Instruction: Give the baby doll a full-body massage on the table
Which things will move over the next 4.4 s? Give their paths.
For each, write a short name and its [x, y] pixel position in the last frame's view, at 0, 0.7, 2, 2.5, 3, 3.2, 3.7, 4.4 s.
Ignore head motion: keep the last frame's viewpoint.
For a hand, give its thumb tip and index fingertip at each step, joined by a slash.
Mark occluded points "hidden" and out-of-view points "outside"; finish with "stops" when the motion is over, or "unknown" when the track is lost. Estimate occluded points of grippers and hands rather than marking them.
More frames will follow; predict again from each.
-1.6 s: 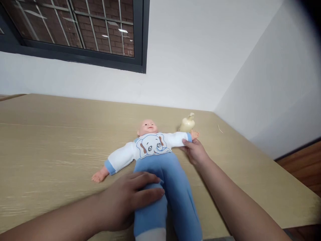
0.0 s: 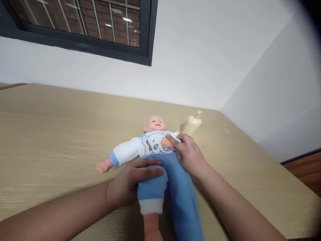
left hand: [157, 187]/[166, 174] [149, 206]/[166, 192] [152, 179]/[164, 171] [152, 189]/[166, 177] [153, 204]/[171, 196] [156, 201]/[171, 200] [153, 190]/[167, 179] [150, 180]/[166, 173]
right hand: [178, 148]/[167, 136] [192, 136]/[193, 131] [178, 146]/[168, 135] [178, 144]/[176, 132] [188, 140]/[184, 138] [188, 139]/[184, 136] [177, 143]/[172, 133] [177, 146]/[169, 133]

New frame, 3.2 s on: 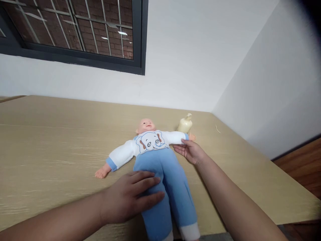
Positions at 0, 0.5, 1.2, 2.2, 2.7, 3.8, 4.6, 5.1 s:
left hand: [151, 197]/[163, 194] [147, 187]/[159, 175] [145, 179]/[158, 171] [145, 191]/[157, 180] [148, 188]/[158, 175] [145, 193]/[161, 182] [146, 183]/[157, 173] [147, 179]/[157, 168]
right hand: [180, 140]/[178, 138] [170, 144]/[165, 135] [170, 147]/[162, 136] unknown

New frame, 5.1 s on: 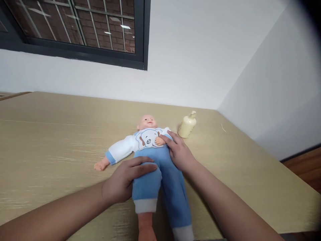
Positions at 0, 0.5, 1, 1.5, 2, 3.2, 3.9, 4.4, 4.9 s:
baby doll in blue and white outfit: [152, 153] [153, 153] [151, 153] [148, 152] [149, 153] [145, 152] stops
left hand: [147, 179]/[158, 168] [141, 196]/[161, 188] [131, 199]/[148, 194] [134, 152]/[127, 164] [134, 152]/[128, 146] [124, 134]/[125, 131] [130, 147]/[127, 143] [127, 141]/[126, 133] [120, 131]/[124, 130]
right hand: [173, 146]/[162, 136] [185, 137]/[185, 134] [181, 151]/[178, 140] [163, 215]/[148, 188] [146, 203]/[138, 201] [152, 199]/[138, 190] [163, 166]/[151, 155] [159, 185]/[155, 167] [142, 210]/[136, 208]

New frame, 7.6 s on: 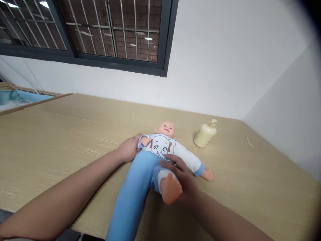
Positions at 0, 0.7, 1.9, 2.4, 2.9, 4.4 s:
left hand: [147, 147]/[147, 142] [145, 144]/[144, 140] [146, 144]/[145, 141] [146, 149]/[147, 143] [142, 138]/[140, 135] [146, 147]/[145, 142]
right hand: [166, 180]/[160, 163] [165, 182]/[158, 172] unknown

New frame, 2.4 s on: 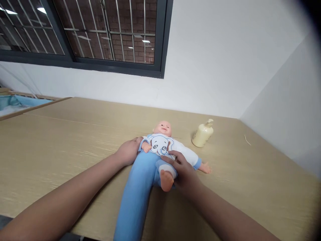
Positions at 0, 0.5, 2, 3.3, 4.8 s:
left hand: [144, 151]/[145, 144] [140, 139]/[139, 137] [145, 149]/[144, 143] [139, 142]/[136, 140] [139, 140]/[136, 139]

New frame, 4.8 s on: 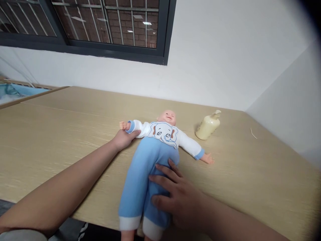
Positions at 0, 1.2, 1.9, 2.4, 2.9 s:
left hand: [141, 131]/[137, 130] [146, 140]/[142, 136] [140, 128]/[139, 134] unknown
right hand: [164, 205]/[155, 203] [170, 173]/[162, 163] [168, 208]/[152, 197] [177, 151]/[177, 159] [176, 151]/[172, 145]

